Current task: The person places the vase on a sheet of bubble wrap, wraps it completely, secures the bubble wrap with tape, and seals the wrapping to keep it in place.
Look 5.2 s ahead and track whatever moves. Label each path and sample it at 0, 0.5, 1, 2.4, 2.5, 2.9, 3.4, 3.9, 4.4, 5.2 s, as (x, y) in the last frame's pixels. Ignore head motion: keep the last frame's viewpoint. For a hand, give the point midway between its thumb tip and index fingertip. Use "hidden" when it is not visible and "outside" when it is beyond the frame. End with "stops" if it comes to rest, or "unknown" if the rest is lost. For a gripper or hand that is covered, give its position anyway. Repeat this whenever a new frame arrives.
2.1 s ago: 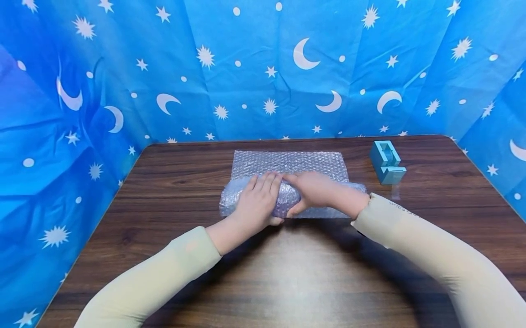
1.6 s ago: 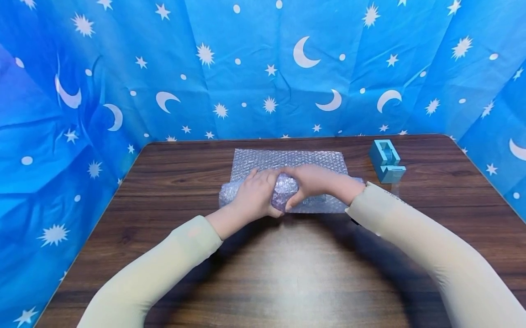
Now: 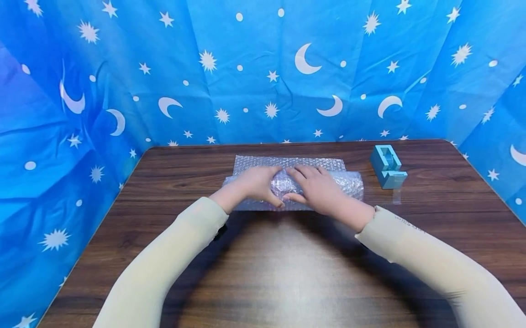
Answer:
vase in clear bubble wrap: (291, 187) (292, 202) (291, 203) (287, 198) (287, 198) (288, 198) (290, 206) (289, 206) (288, 200) (286, 197)
left hand: (271, 184) (270, 198) (272, 197) (269, 196) (270, 203) (274, 199) (274, 201) (270, 205) (272, 190) (269, 198)
right hand: (274, 183) (275, 207) (271, 205) (266, 195) (267, 194) (268, 194) (269, 206) (274, 206) (273, 195) (274, 186)

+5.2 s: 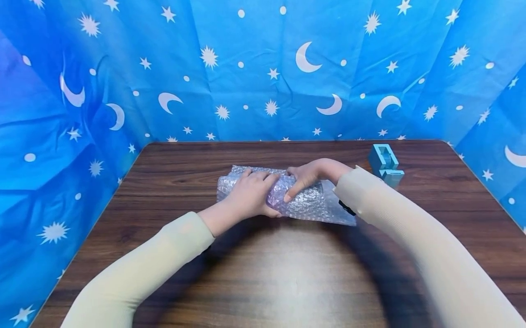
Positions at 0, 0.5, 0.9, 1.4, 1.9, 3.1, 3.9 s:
vase in clear bubble wrap: (285, 194) (286, 191) (288, 188) (288, 185) (289, 184) (286, 179) (286, 175)
left hand: (268, 194) (271, 189) (269, 183) (270, 179) (270, 176) (262, 177) (267, 177)
right hand: (273, 184) (279, 181) (275, 176) (265, 190) (266, 186) (267, 177) (267, 171)

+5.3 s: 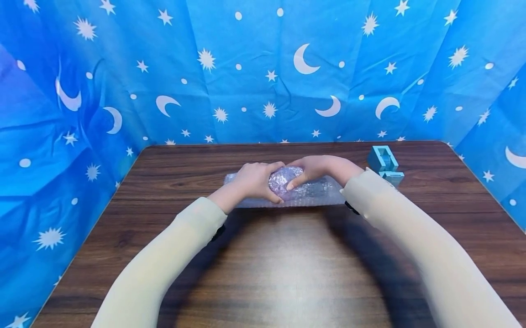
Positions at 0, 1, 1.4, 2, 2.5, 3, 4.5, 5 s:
vase in clear bubble wrap: (287, 186) (294, 182) (293, 181) (292, 181) (293, 181) (293, 176) stops
left hand: (272, 183) (272, 175) stops

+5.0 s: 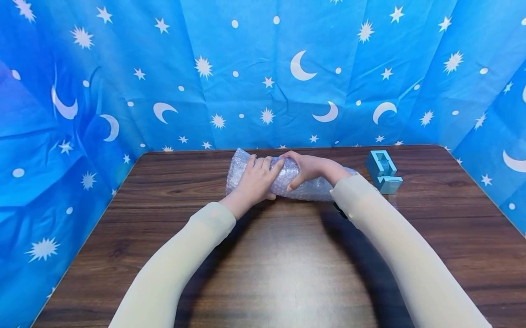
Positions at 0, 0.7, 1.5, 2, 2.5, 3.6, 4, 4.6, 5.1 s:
vase in clear bubble wrap: (290, 178) (288, 196) (289, 198) (290, 194) (290, 191) (288, 190) (288, 188) (287, 185) (287, 184)
left hand: (269, 177) (268, 193) (266, 194) (266, 189) (266, 186) stops
right hand: (273, 172) (271, 188) (275, 187) (275, 180) (271, 196) (271, 189) (270, 188) (271, 183) (271, 182)

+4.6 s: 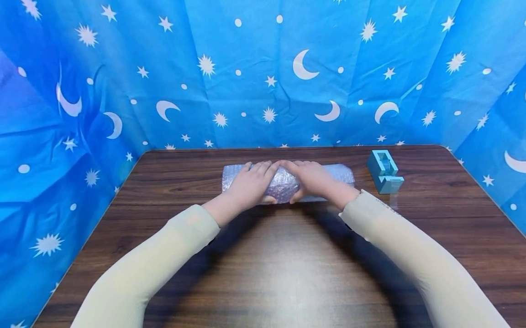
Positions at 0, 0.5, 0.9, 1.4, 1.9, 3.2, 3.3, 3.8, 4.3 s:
vase in clear bubble wrap: (288, 184) (288, 183) (291, 187) (290, 189) (286, 187) (283, 190) (284, 190) (290, 193) (300, 196)
left hand: (267, 182) (269, 182) (271, 183) (272, 183) (270, 180) (262, 186) (263, 187) (275, 187) (291, 185)
right hand: (273, 182) (273, 181) (276, 183) (282, 184) (287, 175) (277, 177) (279, 178) (286, 176) (295, 175)

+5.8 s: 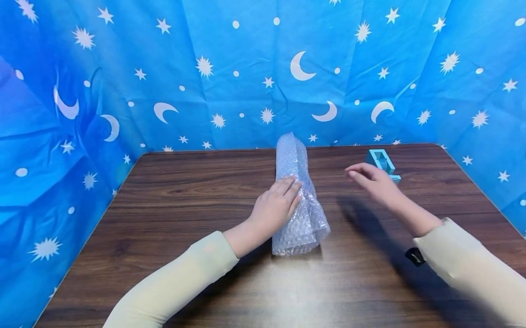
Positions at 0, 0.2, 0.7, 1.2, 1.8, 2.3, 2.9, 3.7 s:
strip of clear tape: (391, 199) (391, 199) (391, 199) (391, 195) (390, 196) (389, 198) (386, 182) (309, 167)
right hand: (334, 170) (355, 170) (385, 178) (374, 180) (373, 183) (372, 186) (369, 171) (297, 162)

